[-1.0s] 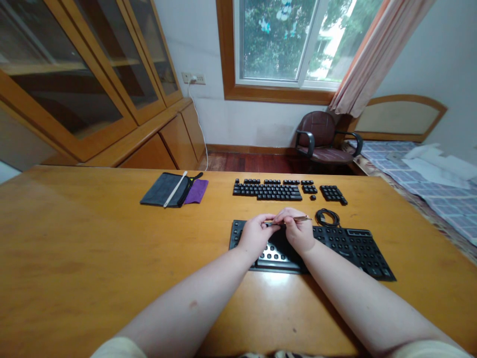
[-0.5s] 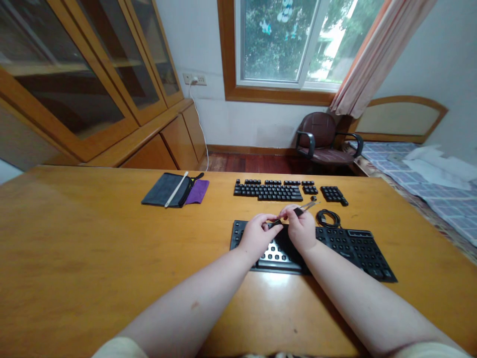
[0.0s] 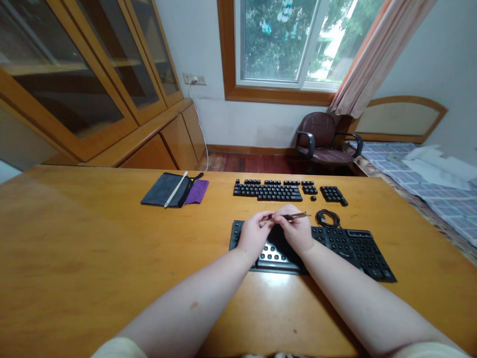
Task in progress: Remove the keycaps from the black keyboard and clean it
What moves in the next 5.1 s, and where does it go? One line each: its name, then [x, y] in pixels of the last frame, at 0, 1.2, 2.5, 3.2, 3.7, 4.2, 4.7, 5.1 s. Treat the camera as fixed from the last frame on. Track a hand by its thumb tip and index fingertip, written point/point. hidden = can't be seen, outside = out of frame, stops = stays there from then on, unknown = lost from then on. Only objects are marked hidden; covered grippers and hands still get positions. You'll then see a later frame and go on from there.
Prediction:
wire keycap puller with black handle: [289, 217] [292, 217] [281, 217] [271, 189] [258, 199] stops
small black keycap: [270, 218] [269, 214] [266, 211] [259, 195] [250, 202] stops
left hand: [276, 220]/[276, 215] [272, 219]/[271, 212] [266, 213]/[264, 207] [252, 209]/[258, 212] stops
right hand: [276, 216]/[273, 220] [279, 214]/[274, 218] [269, 217]/[267, 210] [260, 195]/[262, 193] [253, 203]/[255, 200] stops

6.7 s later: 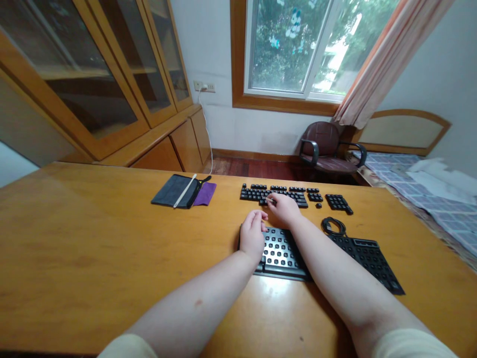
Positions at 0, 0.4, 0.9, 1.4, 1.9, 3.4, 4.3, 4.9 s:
wire keycap puller with black handle: [272, 201] [288, 200] [289, 243] [292, 266] [318, 228] [312, 238] stops
black keyboard: [317, 258] [330, 262] [334, 261] stops
small black keycap: hidden [273, 264] [275, 263] [276, 262] [286, 231] [287, 230] [254, 208] [254, 204]
left hand: [259, 213]/[265, 217] [271, 217]/[276, 223] [275, 220]/[281, 226] [279, 222]/[285, 231] [290, 237]/[293, 227] [287, 230]/[288, 225] [254, 211]/[254, 208] [254, 206]/[255, 202]
right hand: [269, 202]/[267, 200] [283, 198]/[280, 204] [276, 248]/[279, 257] [280, 268]/[283, 270] [307, 220]/[299, 228] [301, 231]/[293, 241] [302, 235]/[295, 245] [300, 236]/[293, 245]

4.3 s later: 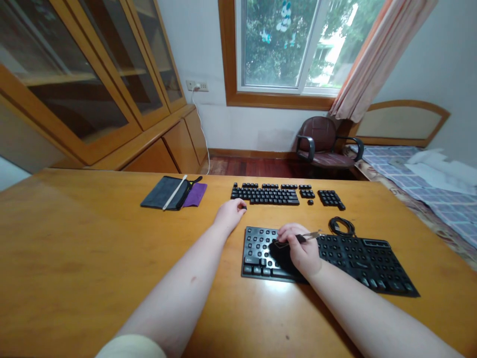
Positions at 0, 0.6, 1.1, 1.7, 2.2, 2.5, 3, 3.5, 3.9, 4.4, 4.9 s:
wire keycap puller with black handle: [299, 239] [298, 238] [298, 239] [280, 244] [270, 256] [271, 257] [283, 248] [296, 230] [293, 228] [288, 233] [288, 236]
small black keycap: [263, 262] [263, 262] [263, 262] [263, 262] [263, 262] [261, 260] [262, 257] [265, 228] [265, 223] [268, 221] [272, 219]
left hand: [245, 211]/[245, 208] [245, 205]/[247, 202] [246, 204]/[248, 202] [263, 217]/[266, 217] [271, 231]/[275, 231] [271, 231]/[275, 230] [271, 232]/[274, 231] [277, 236]/[278, 230] [274, 230]/[274, 226] [271, 227]/[271, 223] [273, 220]/[274, 217]
right hand: [288, 234]/[281, 244] [287, 235]/[280, 244] [286, 235]/[279, 243] [268, 246]/[269, 252] [259, 269]/[261, 266] [260, 272]/[259, 266] [265, 250]/[265, 254] [284, 225]/[279, 227] [282, 226]/[278, 229] [277, 230]/[273, 226] [278, 232]/[272, 225]

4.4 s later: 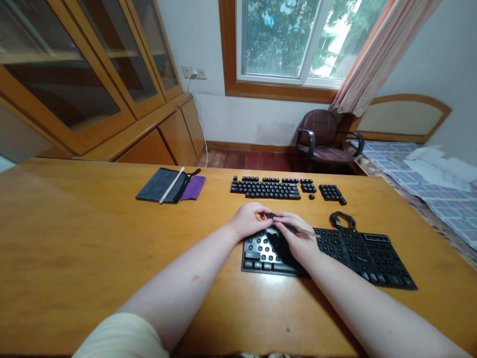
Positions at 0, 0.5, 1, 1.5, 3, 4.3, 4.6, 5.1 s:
small black keycap: [269, 215] [273, 213] [258, 199] [243, 197] stops
left hand: [272, 221]/[272, 218] [274, 215]/[275, 211] [258, 203]/[259, 199] [241, 199]/[242, 198] [241, 197]/[243, 193] [242, 199]/[243, 200] stops

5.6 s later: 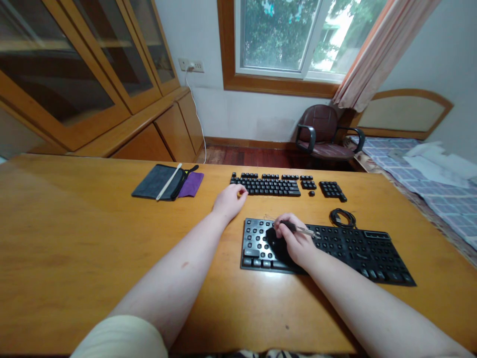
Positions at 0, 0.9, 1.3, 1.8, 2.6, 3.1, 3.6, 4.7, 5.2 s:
wire keycap puller with black handle: [290, 227] [265, 247] [263, 249] [269, 231] [269, 243] [265, 240] [268, 243] [272, 250] [270, 237]
left hand: [246, 194]/[247, 195] [267, 223]/[270, 221] [252, 253]/[268, 231] [257, 271]/[268, 234] [261, 254]/[264, 240] [252, 255]/[261, 228] unknown
right hand: [280, 226]/[276, 227] [257, 253]/[254, 255] [258, 254]/[250, 251] [266, 239]/[258, 235] [273, 232]/[268, 237] [266, 233]/[264, 237] [264, 245]/[259, 249] [269, 252]/[262, 253] [266, 235]/[263, 242]

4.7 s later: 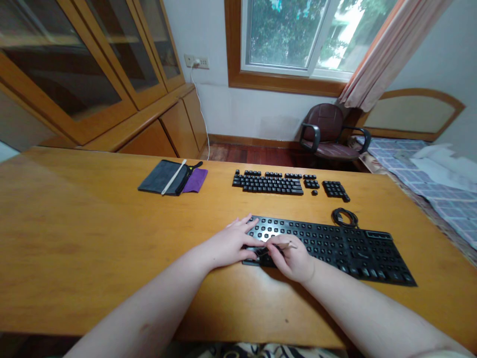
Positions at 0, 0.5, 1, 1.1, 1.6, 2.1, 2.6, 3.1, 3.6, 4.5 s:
wire keycap puller with black handle: [274, 246] [272, 233] [268, 252] [268, 254] [271, 250] [273, 251] [275, 239] [268, 238] [272, 248] [286, 228]
wide black keycap: [253, 250] [253, 250] [253, 250] [253, 250] [253, 250] [253, 250] [253, 250] [253, 250] [253, 250] [272, 236]
right hand: [271, 248]/[264, 249] [268, 232]/[265, 238] [262, 256]/[259, 256] [263, 258]/[258, 257] [266, 251]/[262, 250] [267, 251]/[262, 250] [271, 238]/[267, 243] [267, 236]/[265, 243] [267, 249]/[262, 249] [288, 219]/[283, 223]

